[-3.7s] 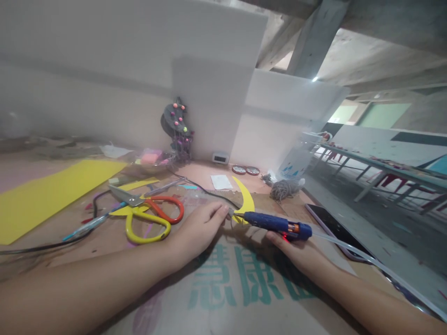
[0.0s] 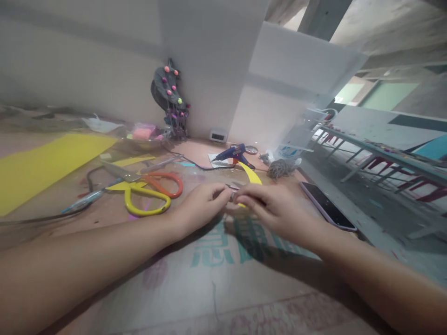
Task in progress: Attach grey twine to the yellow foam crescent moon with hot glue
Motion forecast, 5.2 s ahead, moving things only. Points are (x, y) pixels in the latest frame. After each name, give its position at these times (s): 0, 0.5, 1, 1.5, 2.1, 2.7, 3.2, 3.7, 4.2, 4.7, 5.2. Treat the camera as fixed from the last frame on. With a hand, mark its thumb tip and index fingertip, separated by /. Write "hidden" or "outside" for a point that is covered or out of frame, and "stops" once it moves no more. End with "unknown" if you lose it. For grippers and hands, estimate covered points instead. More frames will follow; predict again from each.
yellow foam crescent moon: (254, 179) (260, 201) (260, 211) (273, 220) (279, 231) (266, 200) (268, 205) (270, 210) (254, 179) stops
grey twine strand: (234, 196) (247, 193) (253, 198) (253, 200) (254, 204) (237, 193) (235, 193) (236, 194) (224, 184) (224, 184) (230, 184)
left hand: (230, 191)/(225, 206) (235, 194)/(228, 208) (236, 203)/(226, 215) (240, 211)/(230, 225) (241, 218)/(231, 231) (234, 193)/(228, 206) (235, 190)/(228, 202) (236, 193)/(231, 203) (225, 177)/(219, 189) (225, 179)/(221, 191) (228, 180)/(224, 187)
right hand: (239, 199)/(235, 207) (258, 182)/(255, 187) (262, 186)/(263, 190) (265, 171)/(265, 175) (266, 169)/(263, 174) (254, 184)/(241, 183) (236, 195)/(233, 195) (235, 195)/(233, 196) (256, 192)/(249, 185) (246, 191)/(245, 197) (248, 195)/(244, 189)

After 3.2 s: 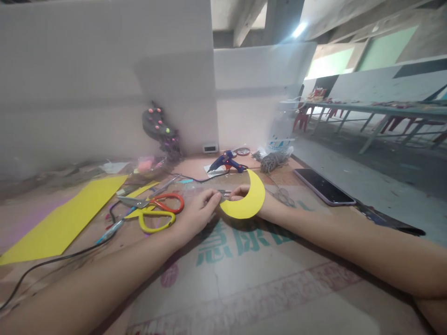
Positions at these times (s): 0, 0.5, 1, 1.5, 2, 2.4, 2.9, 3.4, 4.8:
yellow foam crescent moon: (254, 200) (257, 204) (239, 180) (240, 180) (243, 182) (228, 221) (221, 223) stops
grey twine strand: (226, 196) (228, 197) (214, 191) (215, 191) (221, 189) (230, 199) (226, 202) (226, 198) (229, 205)
left hand: (221, 195)/(220, 206) (223, 197)/(223, 206) (213, 185)/(212, 196) (214, 187)/(214, 197) (217, 187)/(217, 193) stops
right hand: (228, 198)/(228, 199) (228, 198)/(228, 199) (243, 192)/(236, 187) (233, 192)/(237, 198) (238, 195)/(235, 191) (239, 209)/(239, 213) (234, 211)/(236, 217) (236, 210)/(236, 214) (243, 186)/(243, 191)

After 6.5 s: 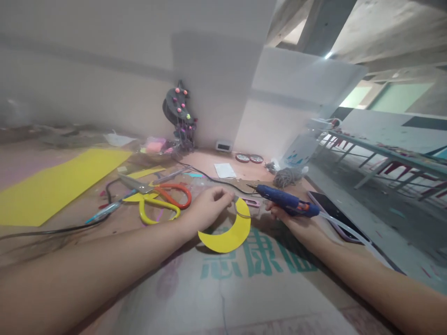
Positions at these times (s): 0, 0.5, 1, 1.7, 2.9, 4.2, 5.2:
blue hot glue gun: (284, 199) (275, 208) (272, 209) (272, 211) (273, 208) (274, 207) (276, 202)
right hand: (270, 206)/(269, 210) (266, 217)/(267, 220) (265, 218)/(268, 221) (264, 218)/(269, 221) (266, 215)/(269, 218) (265, 212)/(269, 215) (268, 207)/(270, 213)

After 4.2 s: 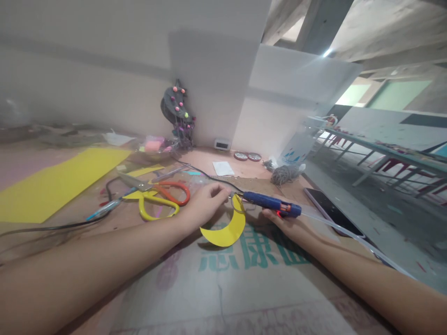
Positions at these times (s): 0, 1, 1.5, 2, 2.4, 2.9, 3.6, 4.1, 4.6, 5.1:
yellow foam crescent moon: (233, 230) (236, 230) (237, 232) (237, 234) (237, 233) (237, 234) (242, 251) stops
blue hot glue gun: (270, 203) (272, 198) (272, 167) (238, 160) (241, 161) stops
grey twine strand: (239, 209) (242, 211) (243, 213) (244, 215) (244, 213) (244, 207) (248, 207) (245, 215) stops
left hand: (231, 190)/(227, 199) (232, 190)/(229, 198) (233, 192)/(230, 201) (233, 191)/(230, 201) (233, 192)/(229, 202) (234, 193)/(229, 203) (241, 206)/(235, 215) stops
right hand: (262, 208)/(265, 211) (264, 203)/(266, 209) (265, 175)/(263, 176) (240, 167)/(242, 166) (256, 191)/(248, 182) (256, 210)/(253, 210) (259, 202)/(256, 204) (254, 215)/(245, 200) (253, 216)/(247, 197) (251, 216)/(246, 212)

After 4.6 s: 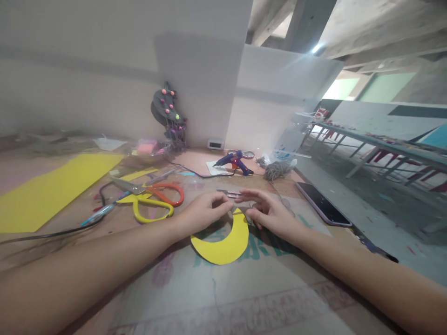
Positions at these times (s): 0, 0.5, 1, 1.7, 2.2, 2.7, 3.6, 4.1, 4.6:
yellow foam crescent moon: (234, 245) (234, 246) (235, 247) (237, 257) (238, 257) (237, 238) (233, 212) (239, 229) (228, 219)
grey twine strand: (239, 213) (238, 211) (239, 211) (240, 212) (240, 212) (237, 200) (230, 178) (235, 191) (228, 189)
left hand: (235, 204)/(230, 214) (234, 204)/(230, 214) (234, 206)/(230, 215) (236, 212)/(231, 221) (236, 214)/(231, 222) (232, 199)/(227, 209) (225, 178)/(220, 188) (230, 190)/(225, 199) (225, 185)/(222, 193)
right hand: (245, 211)/(239, 195) (243, 212)/(239, 208) (245, 206)/(246, 209) (245, 207)/(245, 209) (246, 205)/(244, 206) (247, 202)/(244, 205) (244, 174)/(238, 182) (241, 181)/(238, 195) (233, 193)/(235, 201)

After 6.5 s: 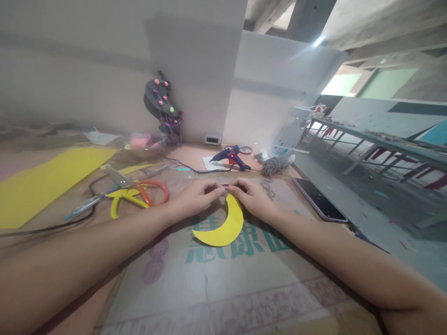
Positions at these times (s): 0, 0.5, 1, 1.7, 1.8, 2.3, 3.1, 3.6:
yellow foam crescent moon: (230, 228) (232, 227) (229, 224) (228, 224) (228, 224) (226, 225) (225, 238) (220, 237)
grey twine strand: (227, 191) (228, 189) (226, 192) (227, 190) (227, 189) (226, 191) (228, 202) (233, 194)
left hand: (226, 190)/(221, 199) (227, 190)/(221, 199) (226, 190)/(224, 197) (226, 191)/(222, 198) (226, 191)/(222, 198) (225, 194)/(222, 200) (226, 202)/(224, 208) (219, 201)/(219, 206)
right hand: (229, 188)/(229, 192) (231, 185)/(230, 191) (227, 192)/(227, 198) (228, 189)/(228, 195) (229, 188)/(227, 194) (230, 187)/(227, 193) (229, 193)/(222, 190) (249, 177)/(239, 173)

